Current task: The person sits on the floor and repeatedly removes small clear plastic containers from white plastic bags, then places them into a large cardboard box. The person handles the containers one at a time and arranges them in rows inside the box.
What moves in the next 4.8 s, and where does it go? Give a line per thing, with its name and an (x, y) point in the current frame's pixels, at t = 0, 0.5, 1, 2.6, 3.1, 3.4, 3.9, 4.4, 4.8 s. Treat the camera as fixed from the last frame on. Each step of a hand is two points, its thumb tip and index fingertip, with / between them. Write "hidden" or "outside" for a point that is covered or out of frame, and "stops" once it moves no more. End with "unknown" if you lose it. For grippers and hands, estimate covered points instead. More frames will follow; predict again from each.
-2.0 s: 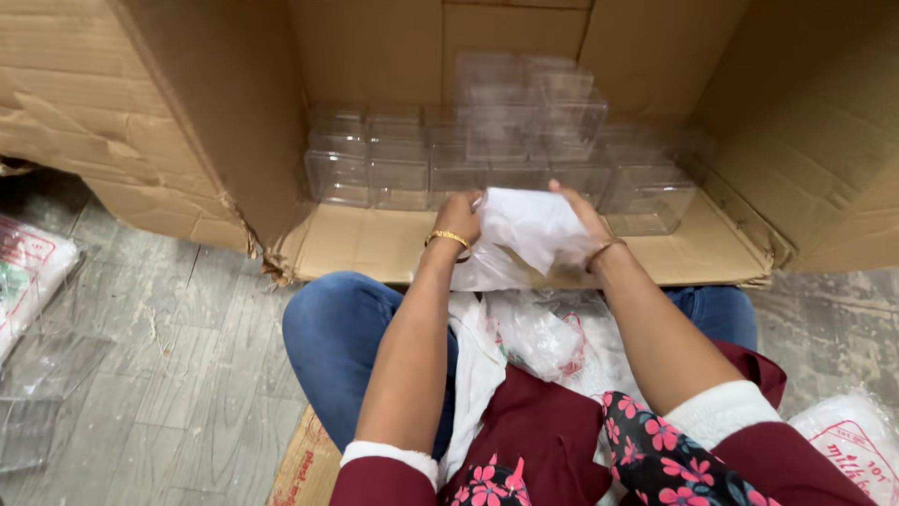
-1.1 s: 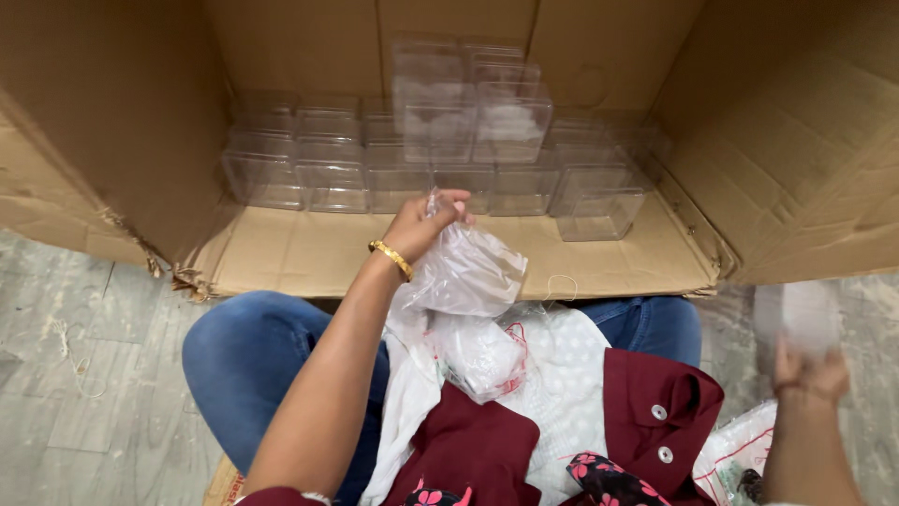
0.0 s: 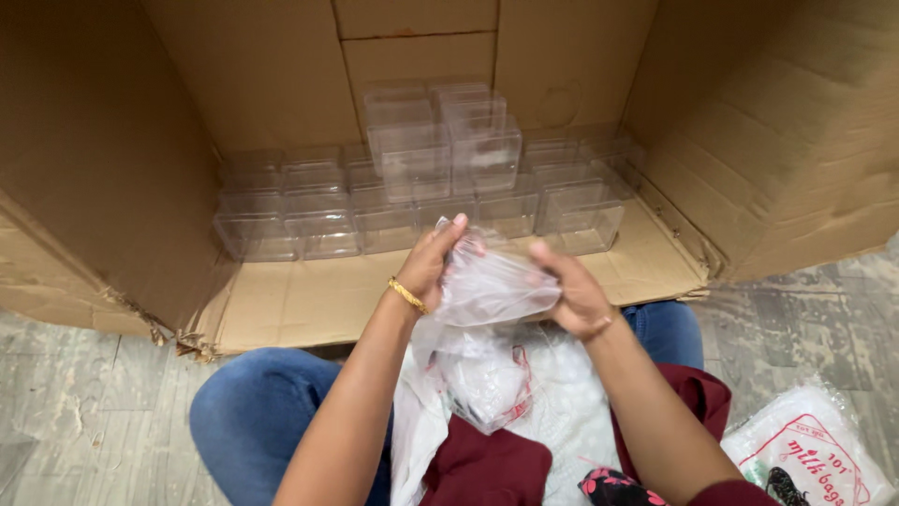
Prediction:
clear plastic container: (579, 219) (586, 224) (500, 264) hidden hidden hidden hidden hidden hidden
thin bunch of translucent plastic bags: (492, 284) (576, 260) (487, 284) (461, 247) (462, 241) (462, 240) (459, 235) (460, 244) (459, 212)
left hand: (464, 225)/(475, 249) (553, 214)/(545, 194) (466, 245)/(466, 254) (416, 187)/(445, 195) (417, 181)/(440, 181) (417, 180)/(442, 180) (430, 179)/(450, 178) (440, 178)/(453, 179) (397, 158)/(403, 181)
right hand: (543, 247)/(521, 254) (633, 202)/(622, 185) (535, 239)/(527, 239) (771, 479)/(699, 494) unknown

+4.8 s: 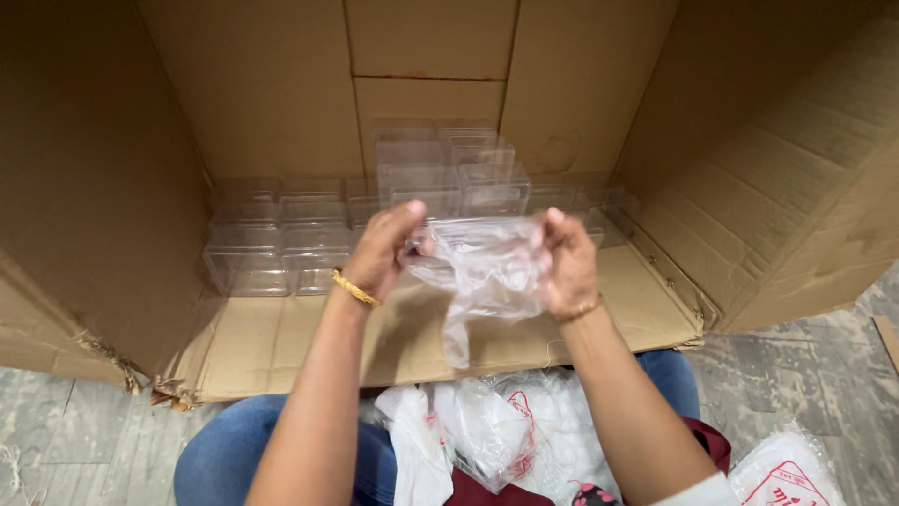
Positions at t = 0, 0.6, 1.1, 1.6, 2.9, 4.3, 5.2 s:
clear plastic container: (426, 207) (436, 234) (448, 280) (555, 316) hidden hidden hidden
clear plastic container: (494, 200) (494, 200) (494, 200) (494, 200) (494, 200) (516, 208) (515, 262)
thin bunch of translucent plastic bags: (480, 267) (439, 265) (448, 317) (450, 314) (495, 298) (517, 250) (518, 272)
left hand: (418, 210)/(420, 232) (389, 209)/(386, 205) (407, 243)/(406, 237) (449, 250)/(455, 245) (486, 259)/(502, 257) (478, 191)/(474, 188) (473, 230)/(471, 225)
right hand: (538, 215)/(532, 236) (485, 219)/(477, 199) (488, 243)/(481, 236) (632, 340)/(591, 290) (522, 290)/(509, 285) (556, 201)/(552, 187) (552, 227)/(541, 224)

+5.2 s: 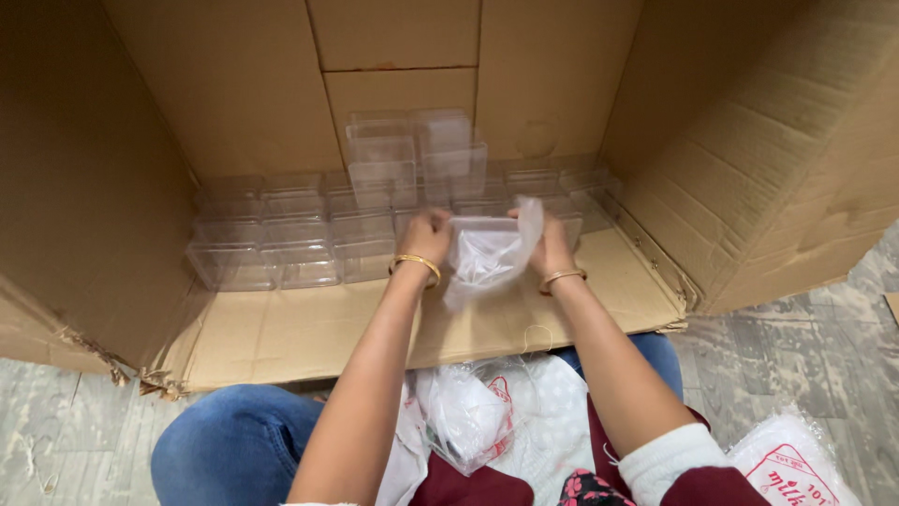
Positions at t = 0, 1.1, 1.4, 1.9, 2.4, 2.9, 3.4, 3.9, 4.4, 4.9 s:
clear plastic container: (489, 249) (784, 320) (774, 316) stops
thin bunch of translucent plastic bags: (492, 259) (784, 320) (776, 317) stops
opened packet of plastic bags: (466, 417) (469, 430) (471, 439) (469, 415) (451, 426) (475, 421) (465, 431) stops
bunch of white plastic bags: hidden hidden hidden (479, 368) (474, 369) (518, 348) (671, 270) (453, 355) (454, 388) (456, 374)
left hand: (446, 219)/(446, 214) (487, 399)/(488, 391) (486, 410)/(491, 399) (475, 361)/(469, 349) (479, 347)/(467, 334) (498, 389)/(501, 351) (483, 395)/(496, 371) (445, 283)/(459, 304) (463, 316)/(466, 306) (461, 301)/(469, 279)
right hand: (526, 213)/(516, 210) (841, 323)/(817, 311) (864, 295)/(878, 280) (484, 381)/(480, 342) (484, 389)/(473, 362) (528, 325)/(531, 317) (785, 228)/(797, 220) (403, 474)/(389, 460) (482, 298)/(482, 265) (513, 314)/(502, 304)

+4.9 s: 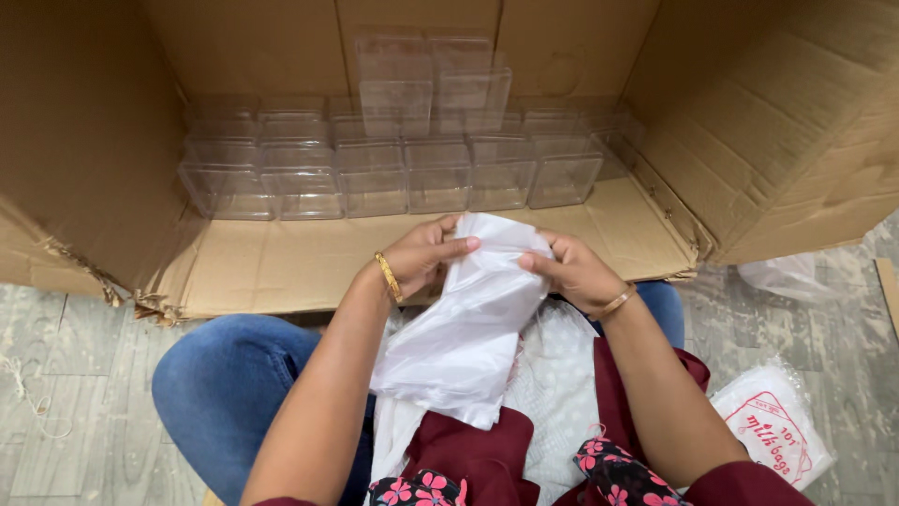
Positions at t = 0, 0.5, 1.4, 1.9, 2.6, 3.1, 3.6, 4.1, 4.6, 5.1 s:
clear plastic container: (438, 176) (438, 176) (438, 176) (439, 199) (481, 255) (482, 340) (796, 318) hidden hidden hidden
bunch of white plastic bags: (464, 316) (453, 304) (444, 297) (392, 258) (450, 310) (408, 338) (471, 302) (475, 304) (467, 308) (461, 292)
translucent plastic bag: hidden hidden hidden (437, 196) (484, 262) (474, 351) (796, 314) hidden hidden hidden
left hand: (474, 242)/(482, 222) (464, 224)/(463, 203) (434, 193)/(438, 212) (399, 191)/(396, 167) (436, 222)/(443, 226) (486, 233)/(476, 235) (480, 220)/(486, 213) (482, 218)/(493, 214) (487, 213)/(481, 221) (493, 196)/(480, 205)
right hand: (527, 259)/(513, 250) (490, 240)/(492, 239) (517, 218)/(511, 231) (481, 175)/(471, 143) (526, 223)/(518, 222) (538, 274)/(507, 277) (844, 333)/(825, 328) (839, 239)/(822, 227) (519, 228)/(515, 225) (589, 185)/(583, 191)

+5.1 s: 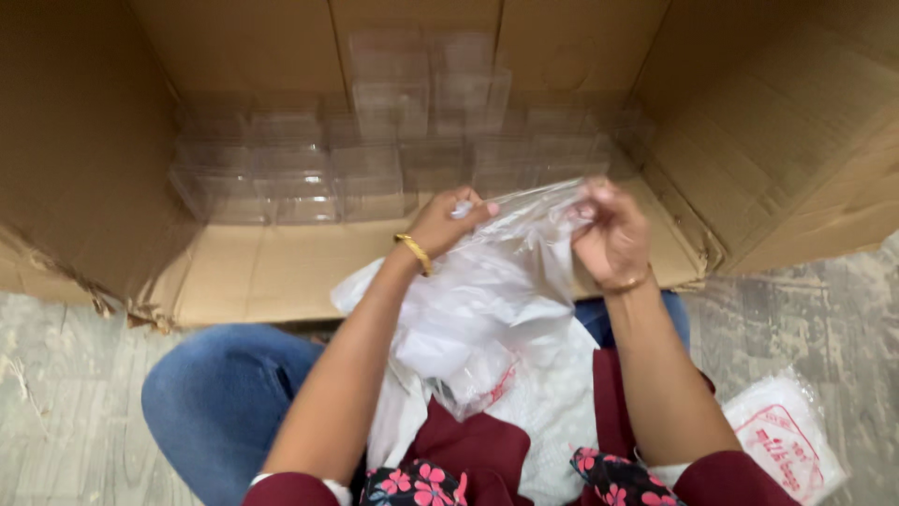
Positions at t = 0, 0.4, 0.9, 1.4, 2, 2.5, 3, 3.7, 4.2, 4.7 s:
clear plastic container: (503, 169) (501, 194) (484, 245) (473, 227) (457, 244) (438, 229) (454, 246) (464, 256) (470, 259) (469, 285)
clear plastic container lid: hidden hidden hidden hidden (487, 251) (564, 221) (494, 252) (493, 262) hidden hidden
bunch of white plastic bags: (457, 302) (440, 299) (440, 318) (346, 286) (411, 338) (391, 332) (408, 341) (404, 344) (401, 337) (394, 336)
translucent plastic bag: (541, 232) (511, 237) (498, 267) (427, 293) (504, 377) (503, 347) (509, 360) (506, 378) (503, 375) (497, 377)
left hand: (490, 203)/(476, 212) (464, 186)/(464, 181) (442, 220)/(448, 203) (361, 200)/(374, 197) (437, 235)/(461, 244) (416, 215)/(445, 238) (446, 231)/(464, 252) (451, 241)/(464, 267) (459, 268)/(465, 183) (466, 275)/(491, 233)
right hand: (589, 193)/(583, 199) (540, 189)/(525, 156) (530, 240)/(524, 207) (494, 234)/(504, 183) (497, 260)/(499, 194) (535, 272)/(598, 148) (473, 309)/(504, 182) (460, 324)/(488, 198) (485, 274)/(482, 200) (486, 296)/(474, 221)

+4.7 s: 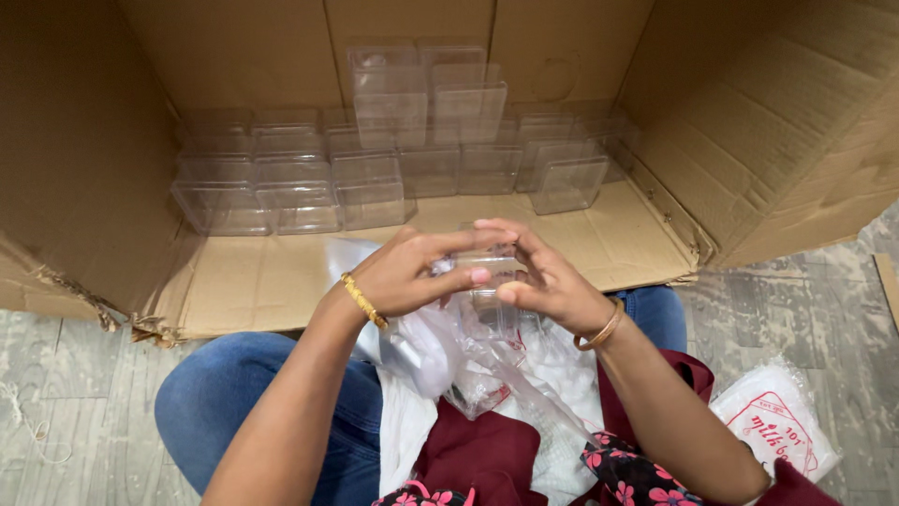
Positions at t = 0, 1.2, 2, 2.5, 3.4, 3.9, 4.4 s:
clear plastic container: (485, 285) (495, 290) (490, 302) (490, 300) (489, 240) (465, 184) (465, 184)
bunch of white plastic bags: (414, 337) (417, 344) (417, 366) (412, 366) (418, 328) (429, 315) (388, 306)
translucent plastic bag: (517, 372) (523, 378) (551, 407) (554, 399) (515, 330) (521, 302) (547, 238)
left hand: (483, 275)/(504, 235) (488, 260)/(502, 231) (470, 259)/(502, 251) (476, 257)/(498, 261) (459, 210)/(460, 205) (463, 223)/(466, 216) (449, 228)/(449, 219)
right hand: (502, 295)/(484, 224) (517, 254)/(488, 234) (540, 379)/(531, 222) (521, 372)/(511, 227) (493, 262)/(525, 179) (482, 190)/(475, 174) (550, 225)/(531, 205)

